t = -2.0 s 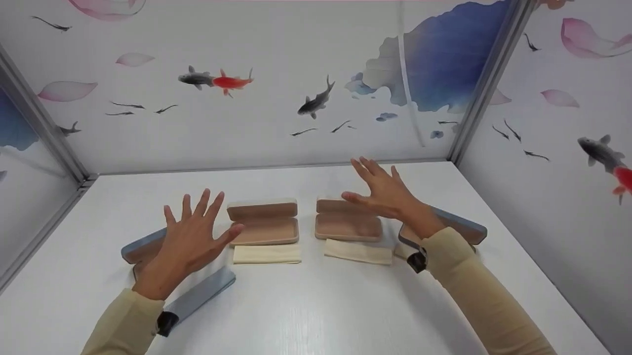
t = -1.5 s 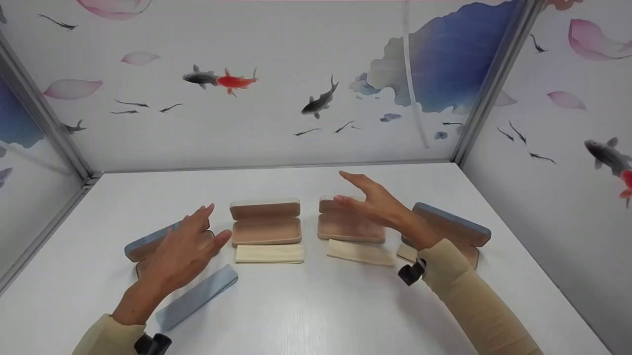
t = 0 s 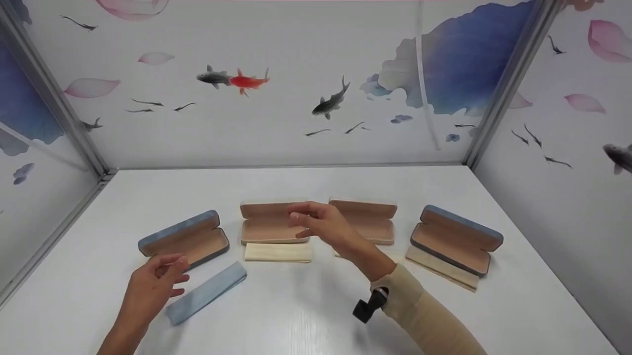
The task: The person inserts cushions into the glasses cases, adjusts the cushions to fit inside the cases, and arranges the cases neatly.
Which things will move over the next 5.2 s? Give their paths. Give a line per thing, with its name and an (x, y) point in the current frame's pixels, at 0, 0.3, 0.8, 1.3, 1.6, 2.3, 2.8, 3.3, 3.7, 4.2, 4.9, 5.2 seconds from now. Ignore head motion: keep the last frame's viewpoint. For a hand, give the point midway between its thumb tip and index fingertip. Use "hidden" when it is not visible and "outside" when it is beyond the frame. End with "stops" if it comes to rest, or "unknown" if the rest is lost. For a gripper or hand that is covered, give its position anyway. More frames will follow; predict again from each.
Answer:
light blue folded cloth: (207, 293) (207, 293) (207, 293) (207, 293) (207, 293) (205, 293) (205, 294) (206, 293) (203, 291) (198, 281) (197, 267) (193, 261)
left hand: (193, 256) (185, 264) (173, 280) (177, 294) (180, 299) (182, 309) (183, 311) (180, 306) (176, 299) (171, 289) (169, 279) (166, 273)
right hand: (293, 215) (279, 225) (259, 239) (247, 249) (241, 258) (239, 269) (240, 270) (240, 269) (239, 267) (235, 257) (233, 244) (229, 237)

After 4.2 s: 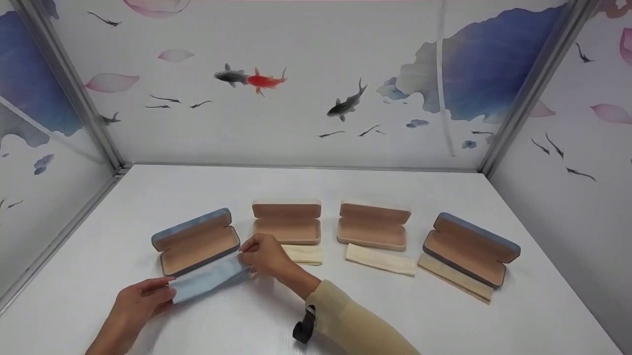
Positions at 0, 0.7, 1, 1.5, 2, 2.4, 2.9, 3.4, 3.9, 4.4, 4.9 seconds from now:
light blue folded cloth: (209, 278) (208, 265) (205, 258) (200, 250) (197, 248) (199, 249) (201, 251) stops
left hand: (182, 285) (180, 275) (178, 269) (171, 259) (169, 255) (171, 256) (171, 260) (172, 261) (170, 262) (154, 254) (158, 241)
right hand: (246, 256) (245, 243) (241, 236) (238, 229) (237, 230) (236, 229) (237, 230) (237, 231) (237, 232) (241, 219) (237, 210)

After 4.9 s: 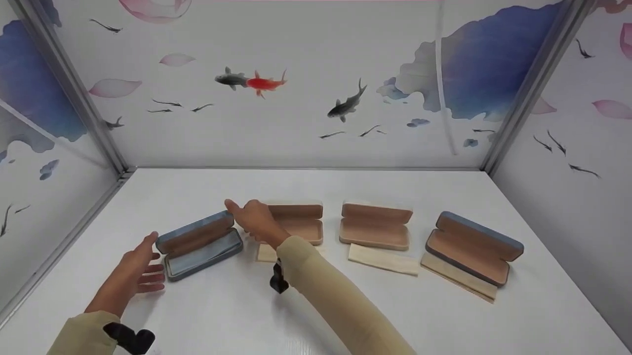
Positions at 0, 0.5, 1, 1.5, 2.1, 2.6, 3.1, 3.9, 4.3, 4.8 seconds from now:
left hand: (161, 244) (169, 242) (170, 244) (171, 247) (174, 252) (174, 253) (176, 256) (177, 259) stops
right hand: (239, 212) (231, 220) (232, 223) (235, 223) (236, 225) (240, 233) (243, 236) (236, 243) (239, 234) (235, 237)

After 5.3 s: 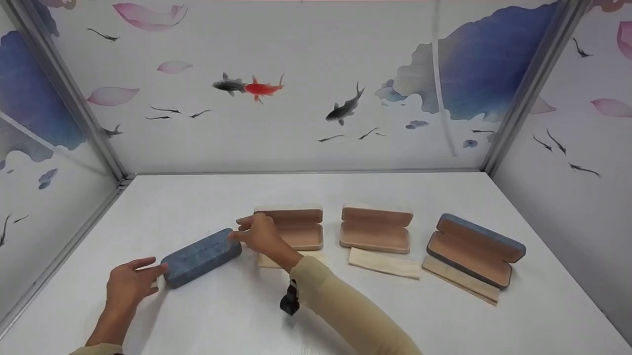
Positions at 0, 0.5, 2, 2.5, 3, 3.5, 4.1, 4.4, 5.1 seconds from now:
cream folded cloth: (272, 261) (272, 261) (272, 261) (272, 261) (272, 261) (272, 261) (299, 262) stops
left hand: (168, 262) (176, 239) (257, 208) (264, 223) (267, 231) (271, 240) (269, 251) (270, 255) (271, 262)
right hand: (238, 230) (245, 217) (326, 214) (329, 223) (327, 236) (325, 245) (328, 251) (327, 254) (326, 259)

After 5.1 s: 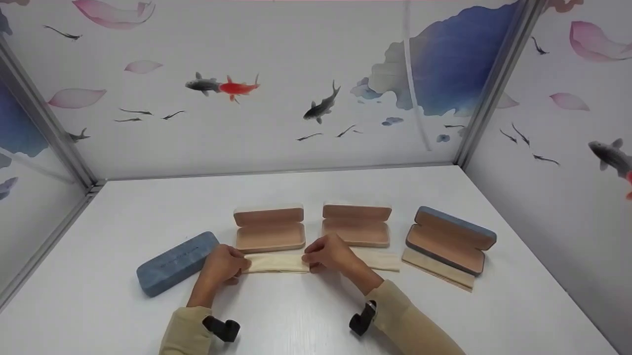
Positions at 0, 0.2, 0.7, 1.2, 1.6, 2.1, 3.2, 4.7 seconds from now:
cream folded cloth: (275, 262) (276, 264) (275, 262) (276, 258) (276, 250) (272, 239) (271, 229) (271, 234)
left hand: (253, 263) (252, 263) (249, 259) (249, 254) (250, 248) (245, 235) (244, 224) (244, 233)
right hand: (308, 257) (308, 259) (309, 258) (309, 252) (312, 242) (310, 230) (307, 220) (307, 226)

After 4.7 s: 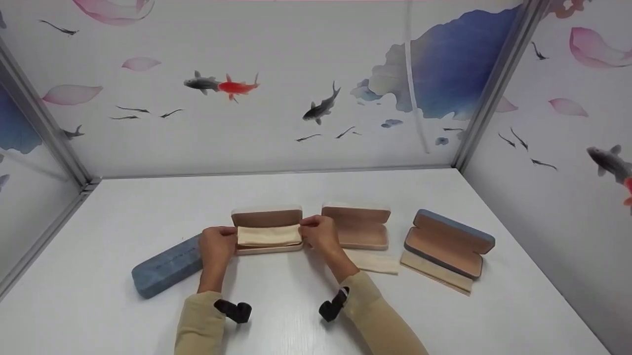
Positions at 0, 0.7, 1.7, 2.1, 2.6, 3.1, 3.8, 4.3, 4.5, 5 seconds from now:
left hand: (242, 234) (243, 234) (238, 226) (239, 218) (241, 215) (243, 218) (241, 221) stops
right hand: (305, 227) (305, 229) (311, 215) (310, 214) (308, 214) (305, 213) (304, 219) (303, 223) stops

